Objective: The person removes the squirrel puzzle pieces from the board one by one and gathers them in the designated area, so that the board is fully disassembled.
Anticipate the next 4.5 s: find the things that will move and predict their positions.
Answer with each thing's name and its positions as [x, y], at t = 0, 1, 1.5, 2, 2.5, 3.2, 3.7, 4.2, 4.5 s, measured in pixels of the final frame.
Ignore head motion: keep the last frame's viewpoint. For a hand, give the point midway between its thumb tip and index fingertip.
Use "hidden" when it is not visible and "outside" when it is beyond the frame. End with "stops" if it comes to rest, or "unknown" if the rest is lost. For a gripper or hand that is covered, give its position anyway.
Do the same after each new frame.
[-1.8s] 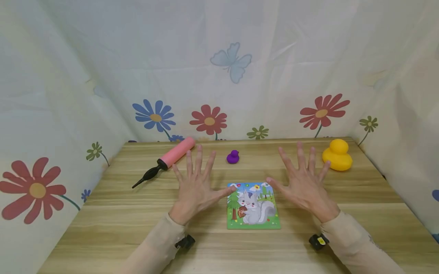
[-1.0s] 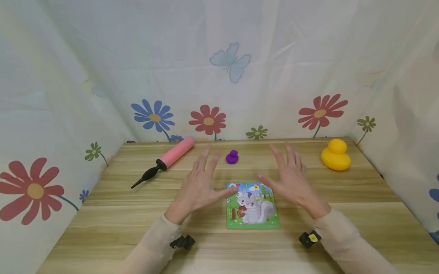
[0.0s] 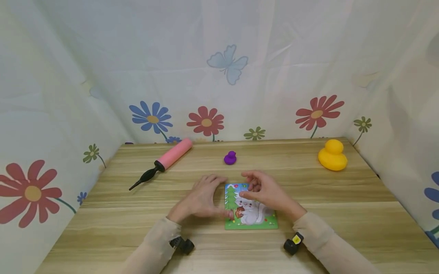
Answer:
puzzle piece with treetop and sky: [235, 193] [235, 193] [235, 192] [235, 191] [235, 190] [236, 190] [237, 190] [257, 166] [274, 159]
right hand: [236, 183] [234, 190] [232, 192] [232, 192] [234, 190] [235, 190] [236, 188] [255, 166] [272, 159]

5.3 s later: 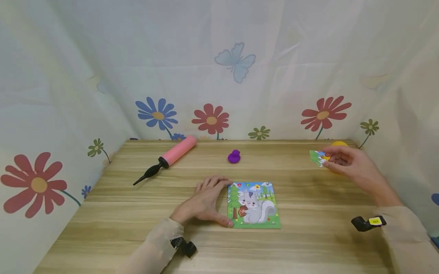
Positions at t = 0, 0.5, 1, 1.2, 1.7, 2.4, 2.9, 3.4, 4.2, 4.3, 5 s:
puzzle piece with treetop and sky: [318, 158] [314, 177] [313, 185] stops
right hand: [316, 157] [313, 174] [311, 182] [310, 183] [310, 184] [311, 179] [302, 163] [280, 151] [249, 170] [245, 175] [237, 198]

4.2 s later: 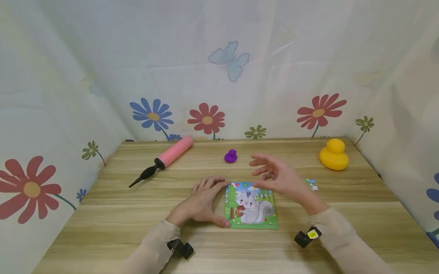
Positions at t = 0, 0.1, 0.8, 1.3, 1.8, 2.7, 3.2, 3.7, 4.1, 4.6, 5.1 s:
puzzle piece with squirrel cheek: [237, 202] [237, 202] [237, 202] [237, 202] [236, 201] [237, 200] [238, 199] [238, 198] [238, 197] [248, 182] [281, 163]
right hand: [246, 170] [242, 174] [234, 198] [233, 203] [234, 203] [233, 202] [233, 202] [234, 198] [234, 196] [243, 182] [274, 164]

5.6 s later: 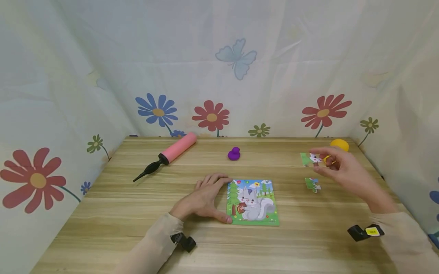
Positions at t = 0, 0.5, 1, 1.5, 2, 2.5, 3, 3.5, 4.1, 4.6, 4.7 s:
puzzle piece with squirrel cheek: [311, 159] [323, 170] [323, 192] [321, 200] stops
right hand: [305, 161] [316, 170] [316, 191] [314, 198] [314, 198] [313, 198] [314, 198] [312, 177] [280, 164] [254, 173] [253, 174]

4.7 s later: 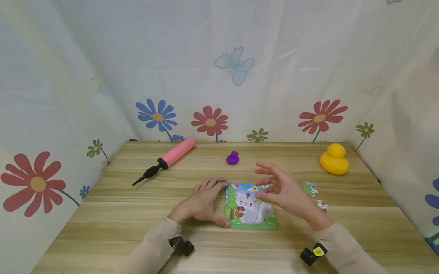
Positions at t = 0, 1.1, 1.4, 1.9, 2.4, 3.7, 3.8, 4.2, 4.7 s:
puzzle piece with trunk and acorn: [235, 215] [235, 215] [235, 215] [236, 215] [236, 214] [237, 213] [237, 212] [247, 198] [282, 178]
right hand: [250, 178] [235, 203] [234, 209] [233, 213] [233, 213] [234, 210] [234, 210] [243, 197] [277, 177]

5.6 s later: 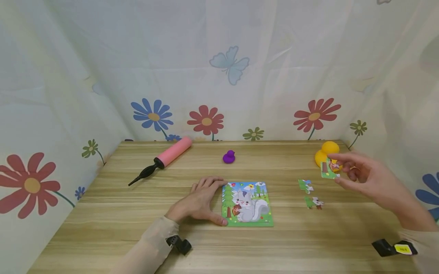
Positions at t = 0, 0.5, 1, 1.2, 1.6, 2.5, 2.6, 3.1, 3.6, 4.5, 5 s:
puzzle piece with trunk and acorn: [330, 169] [331, 190] [326, 214] [323, 219] [322, 225] stops
right hand: [324, 168] [324, 187] [318, 209] [317, 213] [314, 218] [314, 220] [314, 220] [315, 218] [318, 210] [316, 176] [297, 160]

